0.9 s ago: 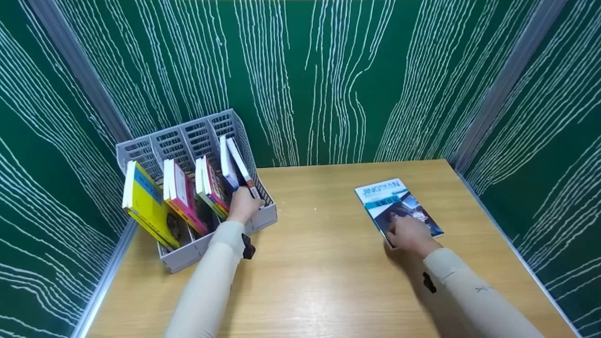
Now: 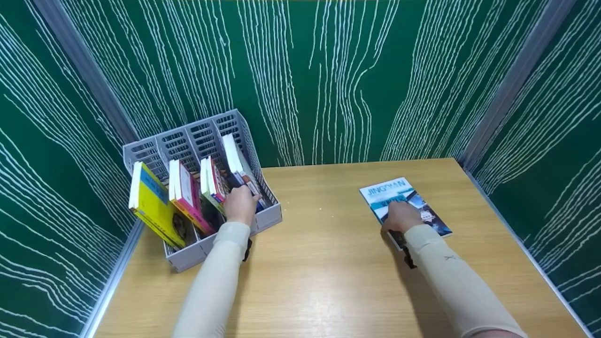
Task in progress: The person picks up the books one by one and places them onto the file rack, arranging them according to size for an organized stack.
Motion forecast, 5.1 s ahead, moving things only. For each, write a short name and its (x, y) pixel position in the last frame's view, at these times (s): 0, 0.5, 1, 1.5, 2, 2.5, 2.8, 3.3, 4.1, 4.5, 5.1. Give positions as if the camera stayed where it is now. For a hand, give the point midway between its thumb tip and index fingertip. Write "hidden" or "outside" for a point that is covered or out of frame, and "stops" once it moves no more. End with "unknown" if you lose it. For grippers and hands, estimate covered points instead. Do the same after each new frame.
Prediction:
teal and white paperback book: (404, 208) (406, 206) (406, 206) (410, 201) (403, 192) (398, 178) (397, 182) (385, 183) (351, 194) (346, 195) (338, 200)
left hand: (269, 195) (268, 190) (268, 194) (263, 196) (263, 196) (268, 194) (278, 194) (306, 198) (358, 220) (353, 225) (331, 219)
right hand: (398, 223) (400, 219) (403, 211) (412, 200) (412, 190) (413, 181) (416, 176) (404, 178) (369, 192) stops

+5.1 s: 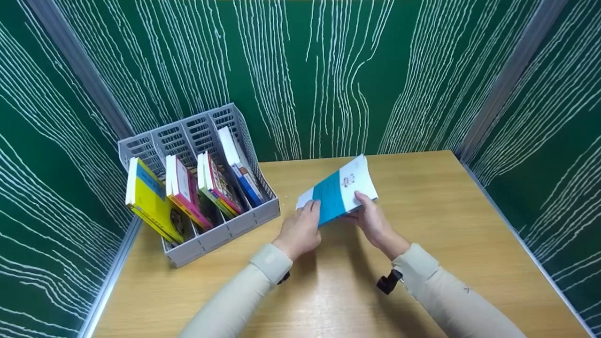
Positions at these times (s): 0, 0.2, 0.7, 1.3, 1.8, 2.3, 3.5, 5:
teal and white paperback book: (336, 193) (329, 192) (322, 189) (305, 164) (276, 144) (243, 131) (244, 148) (257, 162)
left hand: (330, 212) (330, 207) (326, 199) (303, 178) (281, 163) (262, 154) (268, 163) (284, 184)
right hand: (364, 188) (355, 194) (342, 194) (342, 200) (348, 208) (354, 214) unknown

